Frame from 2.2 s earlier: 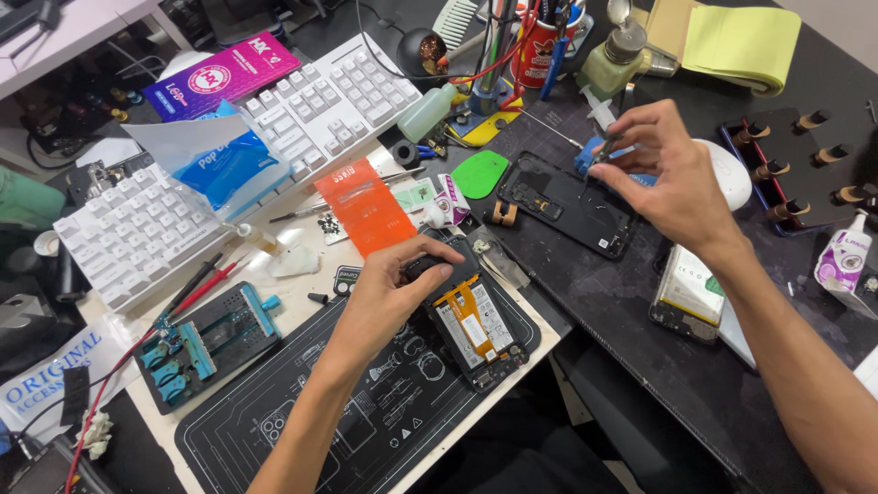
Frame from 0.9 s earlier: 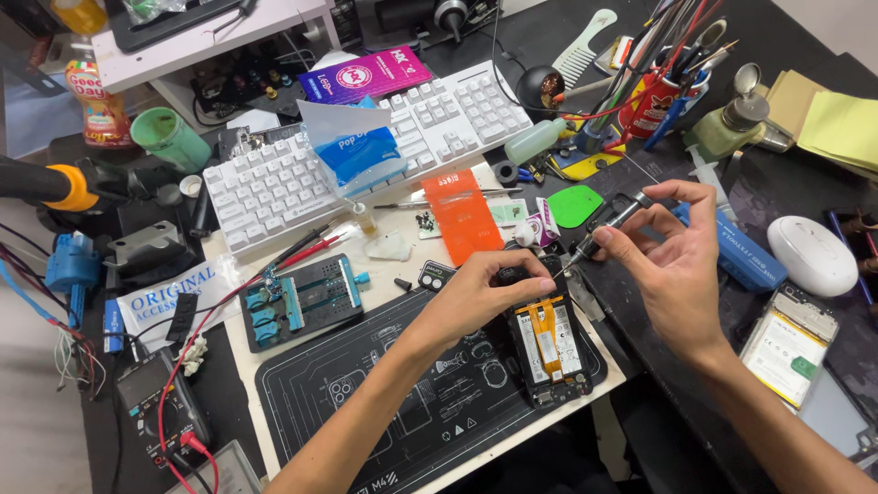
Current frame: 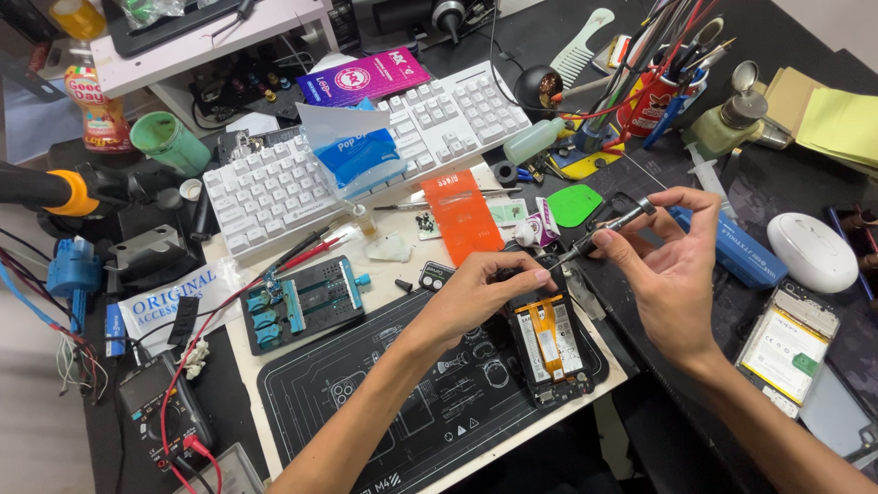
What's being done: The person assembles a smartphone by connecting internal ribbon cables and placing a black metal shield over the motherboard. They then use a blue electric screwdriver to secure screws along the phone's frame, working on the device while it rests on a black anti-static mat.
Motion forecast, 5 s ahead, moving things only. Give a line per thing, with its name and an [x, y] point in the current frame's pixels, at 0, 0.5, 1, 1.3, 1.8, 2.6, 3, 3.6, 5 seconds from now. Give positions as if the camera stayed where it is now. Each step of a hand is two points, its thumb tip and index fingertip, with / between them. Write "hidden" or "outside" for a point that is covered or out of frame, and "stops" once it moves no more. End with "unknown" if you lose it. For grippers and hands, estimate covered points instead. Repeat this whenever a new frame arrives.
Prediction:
slim precision screwdriver: [602, 235] [605, 233] [598, 230] [602, 236] [606, 239] [574, 276] [561, 288] [565, 286] [569, 287]
left hand: [545, 276]/[551, 292] [545, 276]/[550, 292] [547, 283]/[552, 296] [551, 291]/[553, 301] [536, 280]/[534, 247] [512, 272]/[529, 274] [519, 283]/[534, 273] stops
right hand: [603, 238]/[654, 198] [606, 239]/[656, 197] [607, 236]/[640, 191] [602, 241]/[639, 192] [604, 257]/[656, 223] [566, 297]/[609, 278] [552, 309]/[593, 293] [561, 300]/[590, 287] [566, 299]/[597, 287]

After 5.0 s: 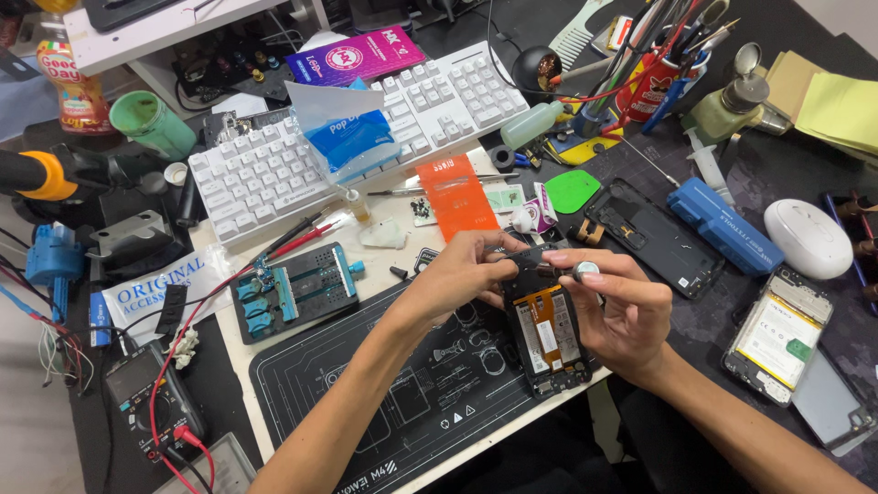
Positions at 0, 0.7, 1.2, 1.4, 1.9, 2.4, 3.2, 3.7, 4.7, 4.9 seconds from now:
slim precision screwdriver: [568, 272] [575, 267] [571, 267] [570, 282] [561, 276] [562, 273] [561, 262] [545, 261] [560, 269] [562, 268]
right hand: [564, 283]/[597, 271] [578, 276]/[616, 269] [569, 282]/[603, 270] [550, 296]/[598, 285] [548, 285]/[588, 272] [560, 284]/[591, 274] [568, 272]/[584, 259] [541, 299]/[573, 266] [543, 284]/[581, 259] [551, 281]/[584, 256]

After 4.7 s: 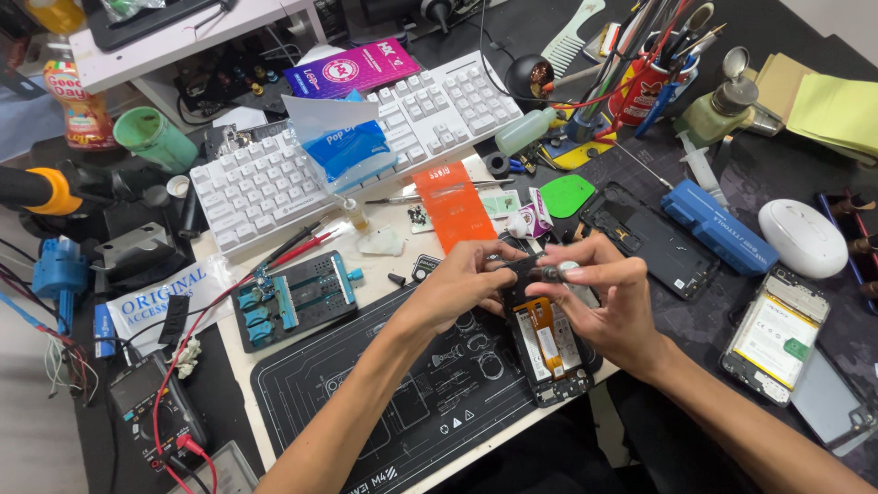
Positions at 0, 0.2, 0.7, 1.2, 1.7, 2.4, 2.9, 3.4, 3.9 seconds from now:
black smartphone with open back: [543, 331] [544, 328] [541, 325] [528, 304] [468, 228] [553, 323] [584, 231] [571, 237] [561, 253]
slim precision screwdriver: [553, 272] [554, 271] [556, 262] [602, 237] [558, 241] hidden hidden hidden hidden
left hand: [513, 275]/[527, 264] [514, 274]/[528, 263] [511, 270]/[525, 262] [496, 255]/[513, 240] [399, 191]/[414, 174] [491, 244]/[514, 235] [399, 165]/[439, 148] [469, 206]/[459, 150] [463, 210]/[468, 171]
right hand: [537, 286]/[573, 261] [545, 284]/[576, 258] [550, 281]/[581, 257] [594, 249]/[654, 226] [553, 266]/[550, 215] [557, 325]/[542, 297] [592, 250]/[580, 227] [583, 244]/[570, 232] [574, 256]/[559, 247]

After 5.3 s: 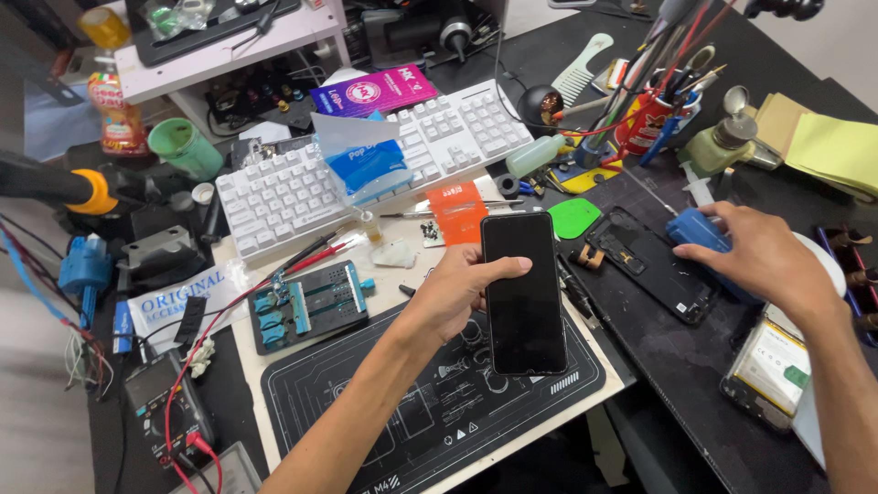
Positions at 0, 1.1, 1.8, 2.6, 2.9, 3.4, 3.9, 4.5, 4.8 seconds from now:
black smartphone with open back: [524, 292] [366, 374] stops
blue electric screwdriver tool: [716, 252] [525, 355] [517, 351] [519, 356] [519, 354] [518, 364] stops
left hand: [524, 263]/[524, 270] [381, 322]/[391, 321] stops
right hand: [678, 252]/[707, 214] [513, 377]/[509, 323] [506, 376]/[506, 324] [509, 383]/[508, 331] [509, 381]/[508, 330] [506, 391]/[500, 335] [508, 394]/[502, 341] [510, 396]/[499, 343] [507, 390]/[500, 336]

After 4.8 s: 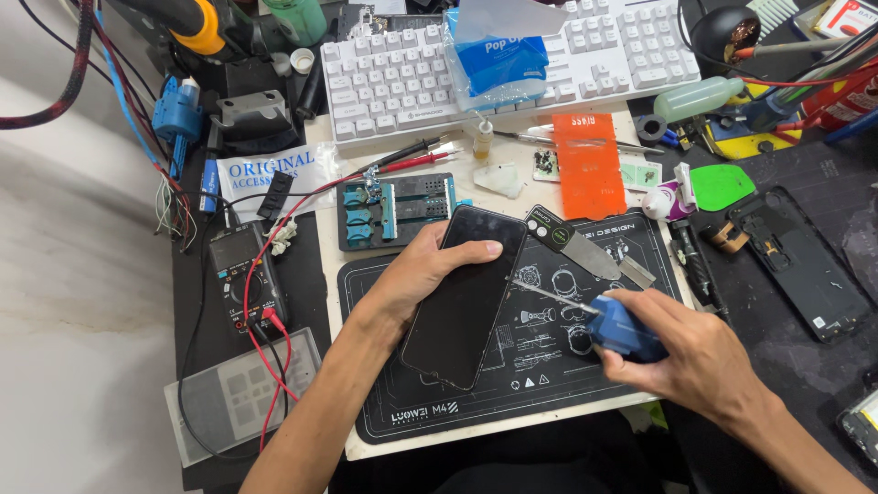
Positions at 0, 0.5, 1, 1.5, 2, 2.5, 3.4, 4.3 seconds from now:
black smartphone with open back: [464, 296] [464, 295] [465, 298] [464, 298] [465, 299] [466, 303] [465, 303] [476, 273]
blue electric screwdriver tool: [630, 331] [628, 338] [632, 330] [632, 336] [633, 337] [639, 322] [633, 331] [657, 313]
left hand: [496, 248]/[500, 247] [495, 247]/[497, 246] [497, 251]/[499, 248] [496, 250]/[498, 246] [498, 253]/[498, 250] [501, 259]/[503, 251] [501, 257]/[505, 251] [482, 230]/[496, 230]
right hand: [601, 354]/[607, 296] [599, 363]/[603, 302] [608, 352]/[614, 297] [608, 359]/[612, 302] [607, 359]/[610, 300] [613, 345]/[625, 291] [611, 356]/[616, 297] [625, 334]/[641, 275]

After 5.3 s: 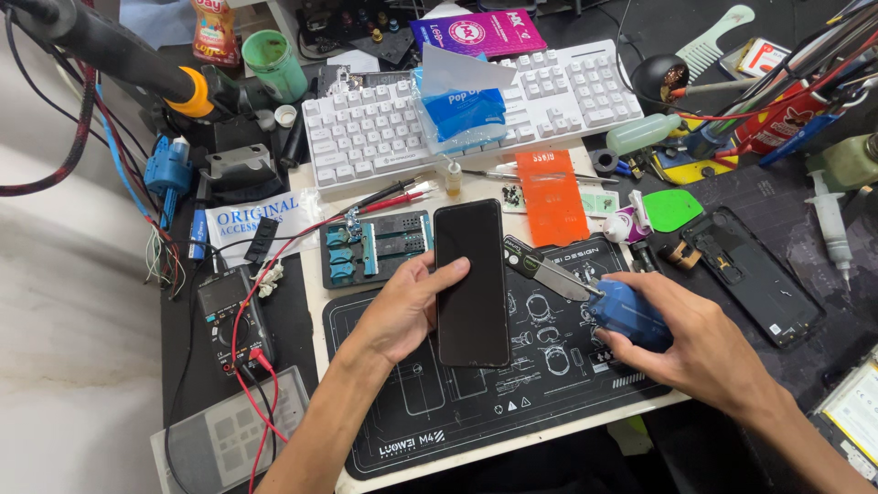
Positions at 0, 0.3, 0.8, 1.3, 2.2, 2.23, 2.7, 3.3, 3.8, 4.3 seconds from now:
black smartphone with open back: [472, 284] [469, 294] [472, 302] [471, 300] [467, 296] stops
blue electric screwdriver tool: [632, 316] [631, 322] [627, 326] [624, 330] stops
left hand: [463, 263]/[474, 258] [471, 286]/[477, 264] [475, 296]/[483, 271] [474, 291]/[481, 270] stops
right hand: [608, 342]/[614, 281] [606, 348]/[609, 290] [602, 351]/[603, 291] [603, 353]/[600, 293] [599, 358]/[601, 302] [600, 358]/[601, 302] [605, 362]/[597, 308] [606, 361]/[601, 301] [605, 366]/[596, 307] [601, 361]/[603, 304]

